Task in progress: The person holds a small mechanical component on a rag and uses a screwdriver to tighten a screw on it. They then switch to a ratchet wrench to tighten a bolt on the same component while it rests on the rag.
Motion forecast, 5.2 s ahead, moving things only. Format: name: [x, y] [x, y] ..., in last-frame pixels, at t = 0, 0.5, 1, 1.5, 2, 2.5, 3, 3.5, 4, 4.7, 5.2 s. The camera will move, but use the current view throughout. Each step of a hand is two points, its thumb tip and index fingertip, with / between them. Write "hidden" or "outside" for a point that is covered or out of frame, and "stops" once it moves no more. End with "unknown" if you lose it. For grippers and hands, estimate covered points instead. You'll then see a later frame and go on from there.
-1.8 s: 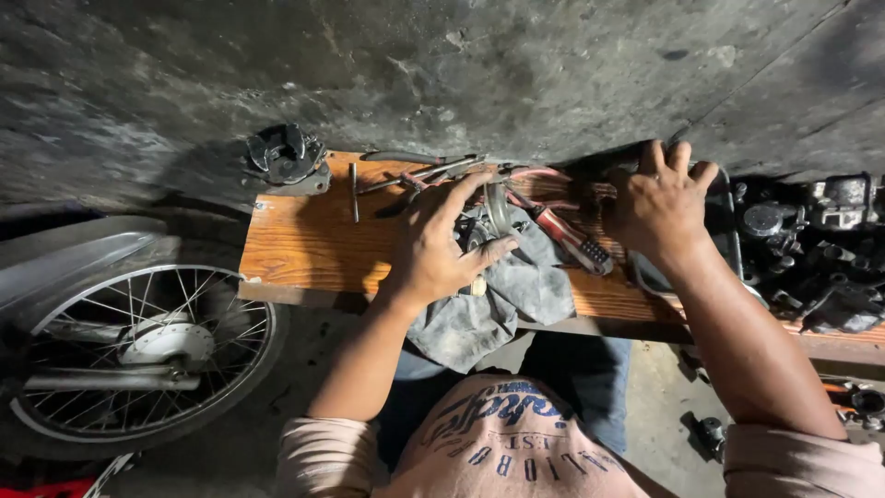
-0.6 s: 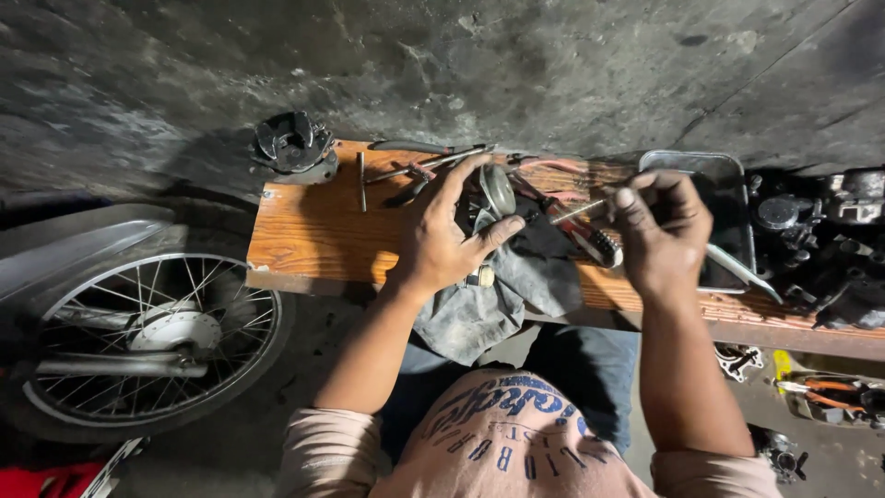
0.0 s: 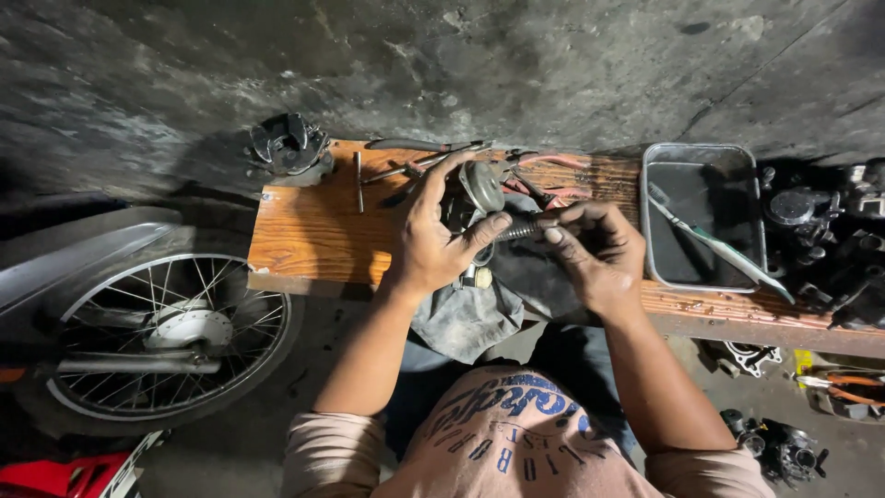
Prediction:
metal carburetor body: [465, 232] [464, 231] [462, 232] [462, 233] [469, 239] [470, 247] [466, 251] [463, 251] [450, 246] [453, 243] [459, 238]
round metal carburetor cap: [481, 187] [480, 186] [483, 187] [488, 198] [511, 224] [547, 219] [524, 233] [509, 237] [494, 236] [481, 241] [478, 233]
metal coil spring: [520, 231] [515, 235] [507, 237] [499, 238] [489, 241] [479, 241] [486, 240] [484, 244] hidden hidden hidden
left hand: [507, 217]/[470, 154] [507, 216]/[470, 154] [508, 215]/[472, 154] [514, 229]/[482, 166] [509, 252]/[508, 191] [507, 258]/[515, 203] [491, 249]/[495, 233] [486, 249]/[487, 234] [465, 259]/[471, 226] [466, 236]/[469, 200] [497, 253]/[483, 185]
right hand: [545, 232]/[564, 215] [534, 239]/[549, 223] [497, 243]/[509, 238] [503, 254]/[520, 244] [514, 256]/[534, 197] [556, 241]/[561, 186] [529, 263]/[538, 204] [505, 266]/[517, 206] [483, 269]/[502, 212] [472, 268]/[485, 217] [475, 258]/[494, 201]

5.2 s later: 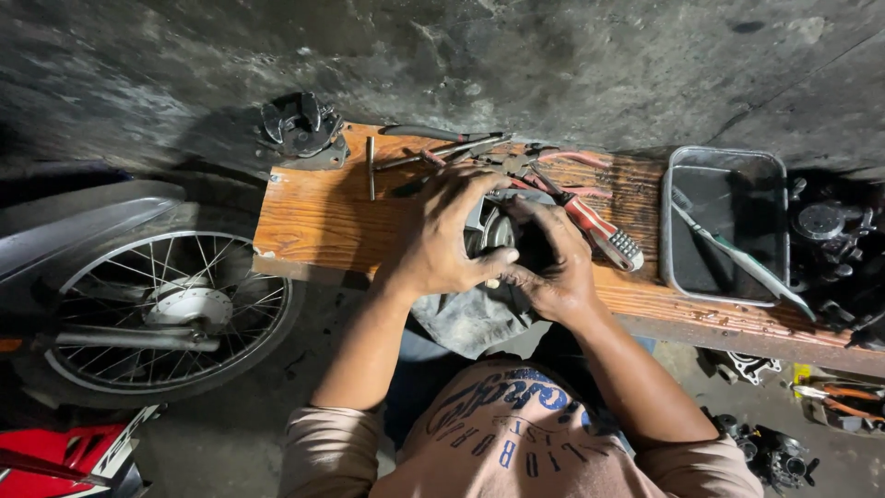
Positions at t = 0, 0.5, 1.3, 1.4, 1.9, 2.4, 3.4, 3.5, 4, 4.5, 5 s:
left hand: [518, 256]/[508, 185] [508, 251]/[510, 189] [510, 233]/[505, 194] [509, 239]/[504, 195] [504, 249]/[498, 199] [505, 249]/[499, 197] [503, 243]/[501, 197] stops
right hand: [493, 259]/[517, 201] [495, 259]/[516, 203] [497, 264]/[522, 200] [496, 264]/[522, 198] [496, 262]/[520, 200] [497, 263]/[522, 204] [506, 258]/[523, 211] [511, 254]/[525, 212] [512, 251]/[512, 210] [515, 254]/[512, 212] [515, 258]/[514, 215]

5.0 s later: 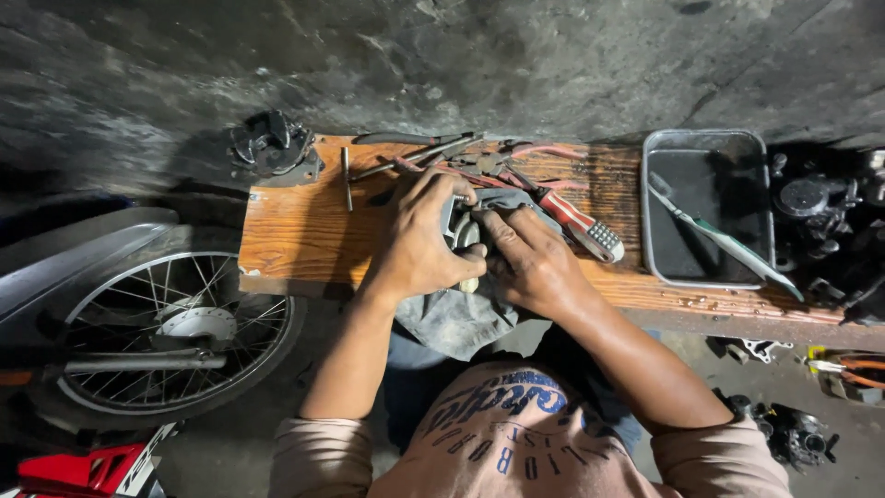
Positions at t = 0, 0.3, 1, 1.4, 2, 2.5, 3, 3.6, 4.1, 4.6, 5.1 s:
metal carburetor body: [458, 237] [458, 238] [457, 241] [456, 241] [433, 238] [442, 229] [441, 231] [457, 234] stops
round metal carburetor cap: [466, 232] [474, 237] [473, 238] [472, 239] [442, 238] [452, 227] [453, 227] [465, 227] stops
left hand: [478, 251]/[470, 206] [476, 250]/[468, 207] [479, 251]/[468, 208] [479, 255]/[468, 208] [448, 250]/[444, 195] [460, 230]/[463, 178] [460, 232]/[464, 180] [468, 231]/[471, 186] [466, 226]/[463, 180] [466, 228]/[465, 183] [472, 215]/[466, 177]
right hand: [487, 260]/[482, 217] [584, 246]/[579, 198] [551, 237]/[551, 204] [532, 223]/[535, 203] [514, 228]/[518, 223] [501, 231]/[499, 226] [495, 231]/[493, 228] [497, 223]/[501, 222] [551, 225]/[564, 180] [569, 253]/[569, 216] [540, 228]/[537, 206]

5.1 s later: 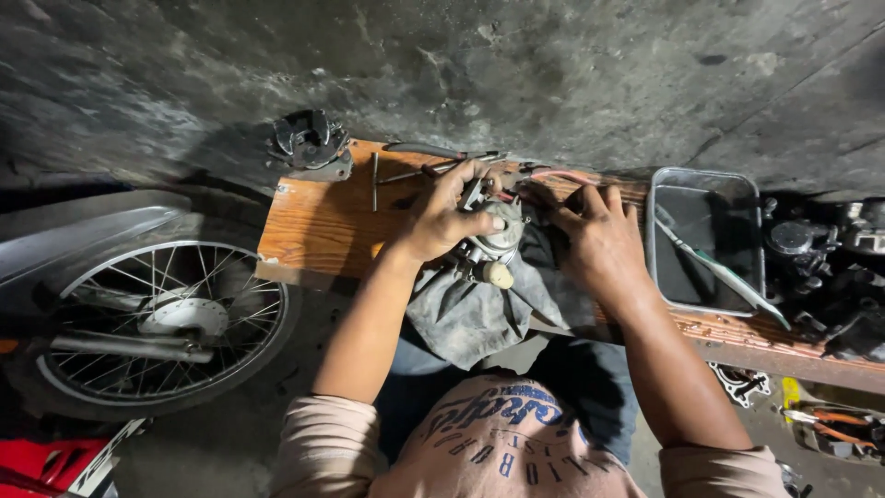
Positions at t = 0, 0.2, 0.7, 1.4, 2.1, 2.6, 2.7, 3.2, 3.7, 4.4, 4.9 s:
metal carburetor body: [488, 235] [487, 233] [473, 232] [469, 231] [474, 232] [473, 231] [474, 231] [477, 234] [481, 231] stops
round metal carburetor cap: [499, 225] [498, 221] [494, 209] [488, 205] [496, 207] [497, 206] [498, 206] [501, 206] [500, 207] [495, 221] [494, 221]
left hand: [505, 218]/[501, 184] [506, 219]/[499, 187] [493, 207]/[487, 185] [489, 204]/[486, 185] [495, 205]/[485, 184] [498, 204]/[487, 181] [499, 203]/[488, 181] [508, 205]/[503, 180] [501, 199]/[498, 189] [493, 204]/[494, 191] [489, 205]/[493, 193]
right hand: [557, 242]/[556, 222] [559, 229]/[557, 218] [499, 243]/[495, 235] [487, 233]/[479, 228] [494, 239]/[491, 233] [500, 245]/[494, 236] [497, 244]/[491, 237] [500, 241]/[492, 234] [496, 245]/[488, 232] [559, 245]/[565, 208] [579, 264]/[585, 229]

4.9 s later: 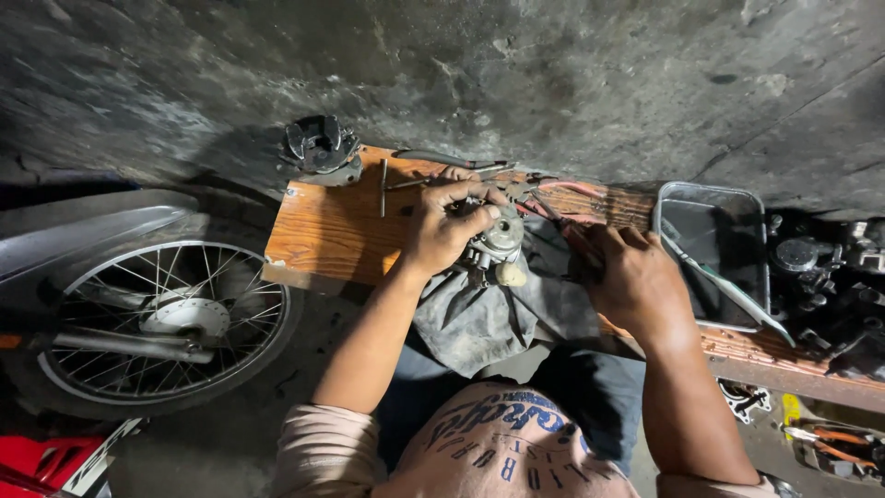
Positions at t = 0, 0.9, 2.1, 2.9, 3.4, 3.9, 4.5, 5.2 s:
screwdriver with stars-and-stripes handle: [584, 249] [644, 186] [582, 166] [563, 167] [577, 149] [583, 152] [575, 155] [576, 149]
right hand: [585, 276]/[591, 241] [671, 175]/[722, 87] [612, 179]/[650, 105] [533, 206]/[592, 102] [542, 182]/[588, 89] [553, 172]/[588, 78] [580, 173]/[593, 83] [561, 191]/[591, 90]

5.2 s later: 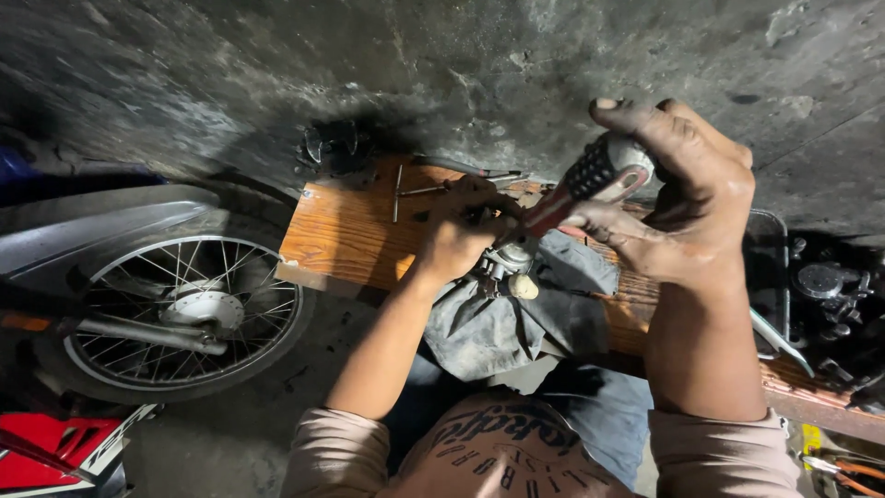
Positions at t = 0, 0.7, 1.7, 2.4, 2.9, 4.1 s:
right hand: [571, 211]/[607, 111] [582, 227]/[604, 102] [575, 230]/[609, 125] [613, 232]/[629, 106] [587, 231]/[607, 125] [604, 211]/[596, 146]

